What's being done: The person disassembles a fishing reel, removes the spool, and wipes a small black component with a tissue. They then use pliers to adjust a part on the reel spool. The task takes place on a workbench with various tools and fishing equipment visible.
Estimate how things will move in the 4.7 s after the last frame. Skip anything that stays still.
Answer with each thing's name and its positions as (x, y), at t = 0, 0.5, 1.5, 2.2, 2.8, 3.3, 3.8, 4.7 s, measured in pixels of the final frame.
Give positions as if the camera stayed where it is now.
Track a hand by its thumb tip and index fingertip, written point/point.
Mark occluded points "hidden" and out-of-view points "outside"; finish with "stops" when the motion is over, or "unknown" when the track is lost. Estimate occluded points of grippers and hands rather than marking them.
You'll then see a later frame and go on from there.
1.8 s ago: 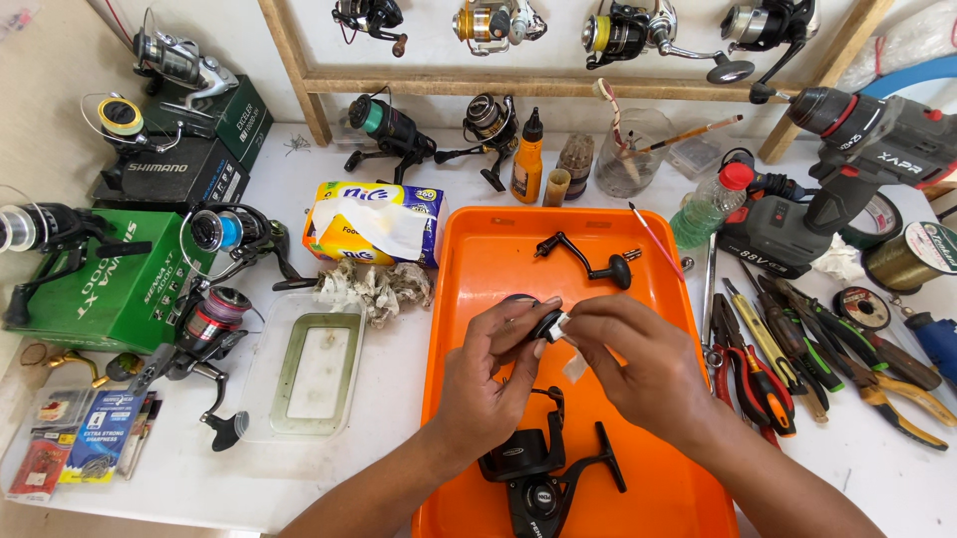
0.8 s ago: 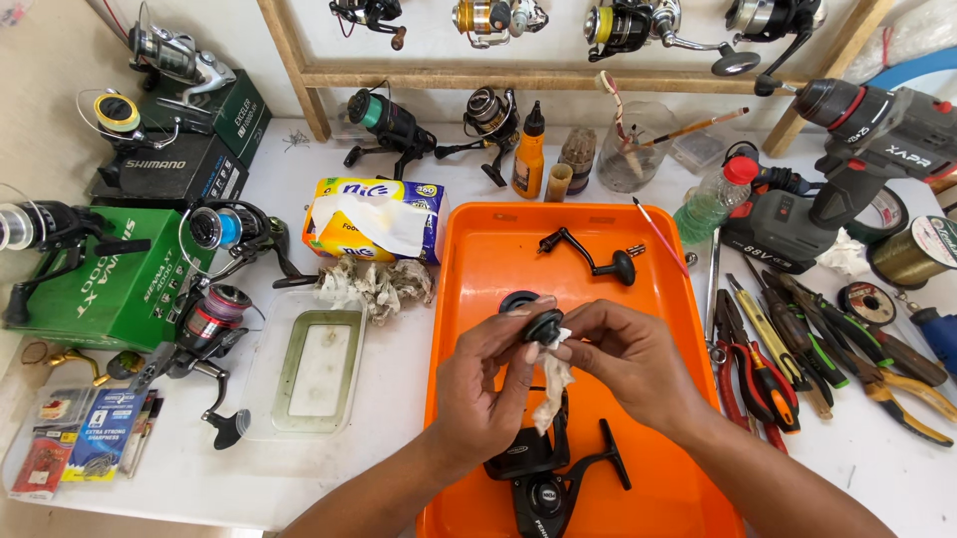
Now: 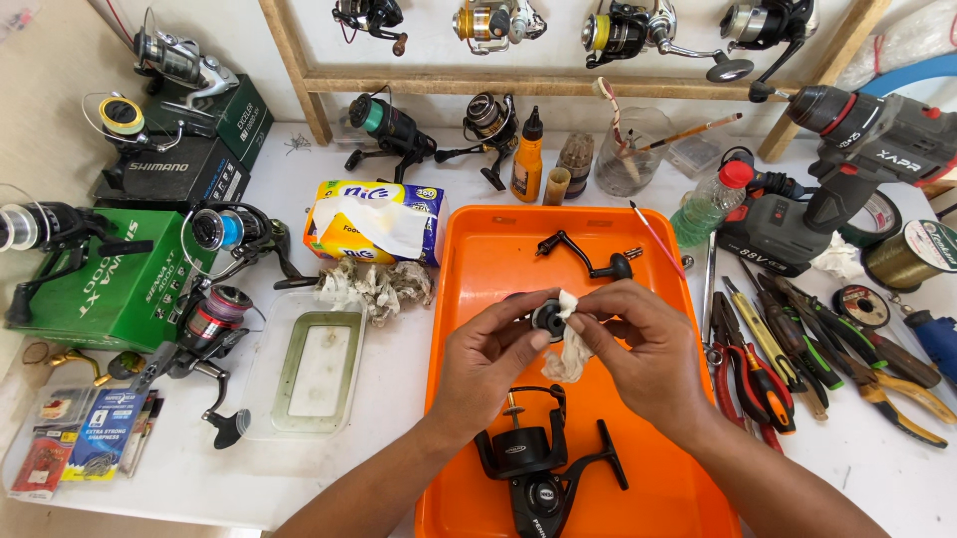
small round black drag knob: (549, 318) (539, 321) (547, 340) (544, 341) (545, 355) (537, 340) (555, 350) (540, 316)
crumpled white tissue: (568, 344) (565, 335) (561, 340) (556, 347) (564, 361) (590, 338) (565, 340) (588, 330)
left hand: (555, 336)/(549, 289) (554, 345)/(532, 300) (555, 367)/(539, 333) (560, 370)/(539, 340) (549, 377)/(537, 340) (539, 368)/(527, 320) (562, 370)/(551, 328) (538, 336)/(539, 288)
right hand: (573, 317)/(576, 304) (576, 329)/(577, 311) (569, 351)/(567, 344) (564, 351)/(575, 344) (572, 352)/(569, 351) (605, 329)/(609, 314) (567, 351)/(573, 337) (608, 322)/(603, 313)

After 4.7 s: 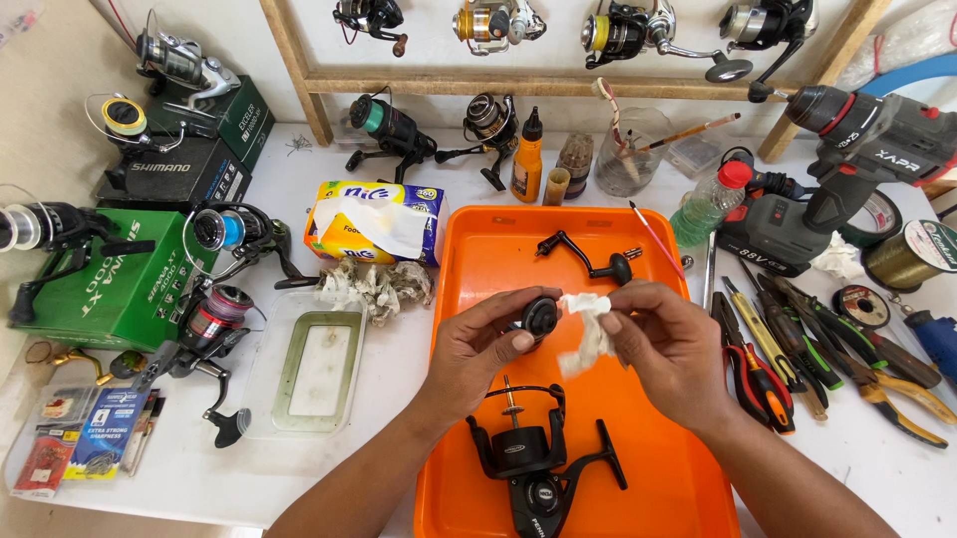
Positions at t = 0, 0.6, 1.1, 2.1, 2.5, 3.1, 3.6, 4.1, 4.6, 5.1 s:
small round black drag knob: (540, 315) (554, 335) (550, 332) (539, 342) (545, 323) (540, 319) (543, 330) (546, 328) (535, 323) (534, 322)
crumpled white tissue: (588, 329) (565, 327) (562, 333) (568, 356) (576, 326) (565, 326) (550, 324) (547, 332) (555, 343) (546, 325)
left hand: (537, 335)/(538, 287) (547, 345)/(548, 315) (542, 340)/(542, 308) (539, 328)/(547, 323) (559, 345)/(546, 300) (554, 335)/(543, 298) (558, 340)/(552, 302) (558, 345)/(555, 310) (546, 340)/(531, 317) (549, 336)/(540, 302)
right hand: (607, 321)/(602, 312) (578, 328)/(566, 320) (578, 329)/(570, 320) (565, 337)/(569, 328) (573, 320)/(580, 306) (565, 322)/(560, 313) (567, 328)/(557, 326) (565, 331)/(554, 333) (559, 327)/(549, 321) (559, 334)/(548, 322)

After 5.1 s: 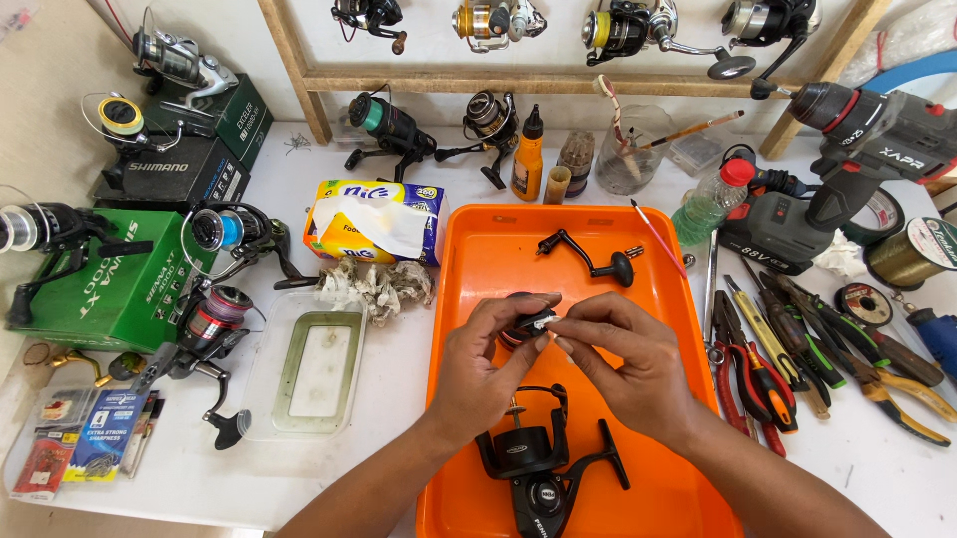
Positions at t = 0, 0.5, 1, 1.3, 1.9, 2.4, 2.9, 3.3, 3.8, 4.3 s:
small round black drag knob: (535, 323) (533, 330) (530, 326) (535, 328) (530, 330) (521, 324) (511, 311) (535, 323) (545, 319) (551, 323)
crumpled white tissue: (547, 326) (554, 347) (553, 351) (547, 332) (551, 346) (544, 360) (558, 351) (565, 342) (575, 346) (567, 327)
left hand: (551, 337)/(541, 302) (549, 347)/(527, 325) (547, 343)/(523, 322) (551, 343)/(536, 311) (541, 345)/(522, 328) (535, 338)/(501, 321) (525, 326)/(494, 301) (549, 339)/(531, 307) (543, 333)/(543, 299) (546, 340)/(545, 303)
right hand: (560, 335)/(549, 323) (559, 338)/(547, 330) (558, 339)/(547, 326) (558, 340)/(548, 335) (555, 345)/(547, 333) (553, 344)/(537, 330) (557, 330)/(543, 318) (569, 331)/(561, 315) (572, 327)/(569, 314) (579, 322)/(573, 320)

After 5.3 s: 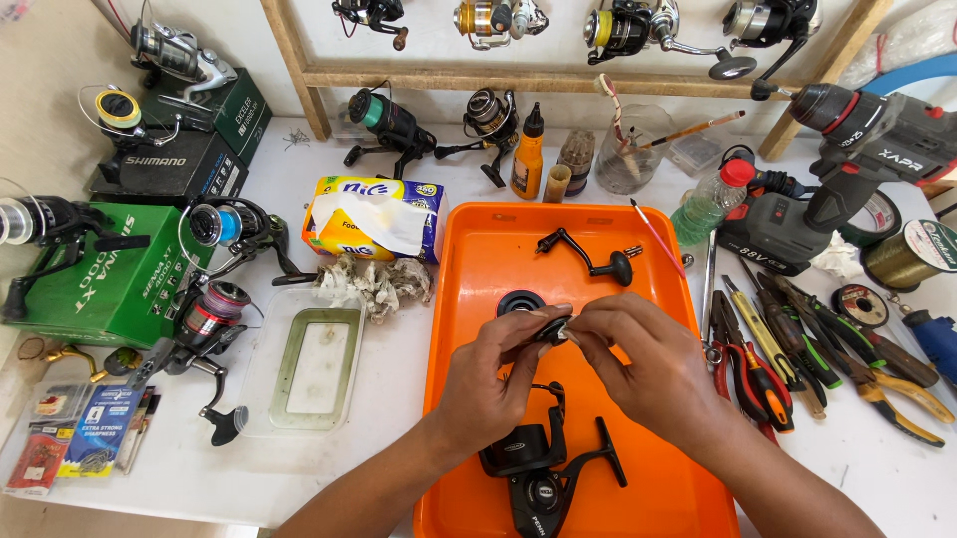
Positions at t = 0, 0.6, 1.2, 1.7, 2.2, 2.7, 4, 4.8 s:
crumpled white tissue: (564, 335) (568, 357) (566, 347) (575, 343) (563, 369) (565, 371) (586, 337) (577, 354)
left hand: (545, 350)/(547, 316) (542, 348)/(535, 320) (529, 336)/(541, 311) (532, 337)/(545, 311) (533, 327)/(536, 305) (534, 331)/(546, 309) (550, 351)/(551, 312) (545, 349)/(551, 301)
right hand: (577, 331)/(577, 325) (574, 334)/(583, 332) (564, 338)/(575, 320) (567, 335)/(575, 313) (560, 336)/(568, 332) (558, 340)/(569, 340) (588, 328)/(587, 314) (571, 337)/(576, 331)

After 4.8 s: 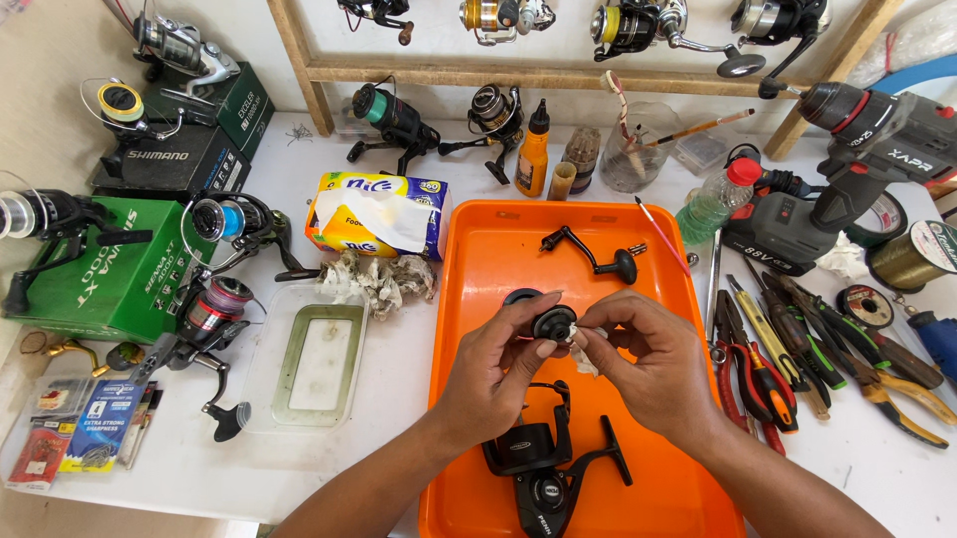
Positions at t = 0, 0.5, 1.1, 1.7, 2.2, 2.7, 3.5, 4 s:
small round black drag knob: (555, 324) (562, 333) (564, 356) (556, 329) (560, 327) (561, 333) (564, 326) (532, 308)
crumpled white tissue: (583, 353) (590, 352) (604, 310) (589, 355) (607, 348) stops
left hand: (552, 347)/(559, 299) (552, 349)/(568, 308) (557, 360)/(583, 322) (548, 345)/(564, 309) (549, 331)/(572, 305) (567, 355)/(561, 302) (562, 350)/(544, 289) (539, 321)/(512, 271)
right hand: (577, 336)/(582, 330) (584, 338)/(589, 336) (585, 352)/(571, 343) (575, 344)/(580, 342) (598, 332)/(591, 315) (573, 340)/(568, 320) (572, 337)/(571, 320) (611, 339)/(608, 308)

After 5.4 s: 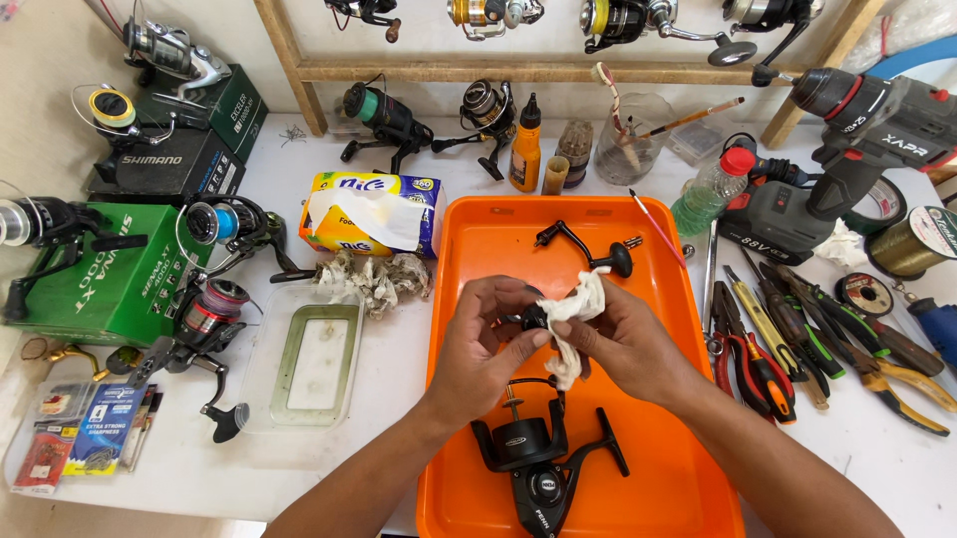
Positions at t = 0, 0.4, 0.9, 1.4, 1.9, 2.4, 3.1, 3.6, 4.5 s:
crumpled white tissue: (573, 317) (586, 301) (606, 294) (582, 321) (579, 324) stops
left hand: (546, 334)/(522, 285) (551, 339)/(529, 293) (545, 341)/(529, 294) (548, 338)/(532, 284) (543, 331)/(525, 279) (542, 330)/(519, 273) (535, 317)/(528, 290) (522, 308)/(515, 285) (537, 319)/(524, 293)
right hand: (558, 326)/(560, 319) (576, 298)/(571, 324) (593, 299)/(594, 301) (563, 330)/(564, 319) (567, 336)/(569, 339) (564, 337)/(563, 342) (561, 339)/(550, 329) (559, 335)/(549, 330) (553, 335)/(555, 334)

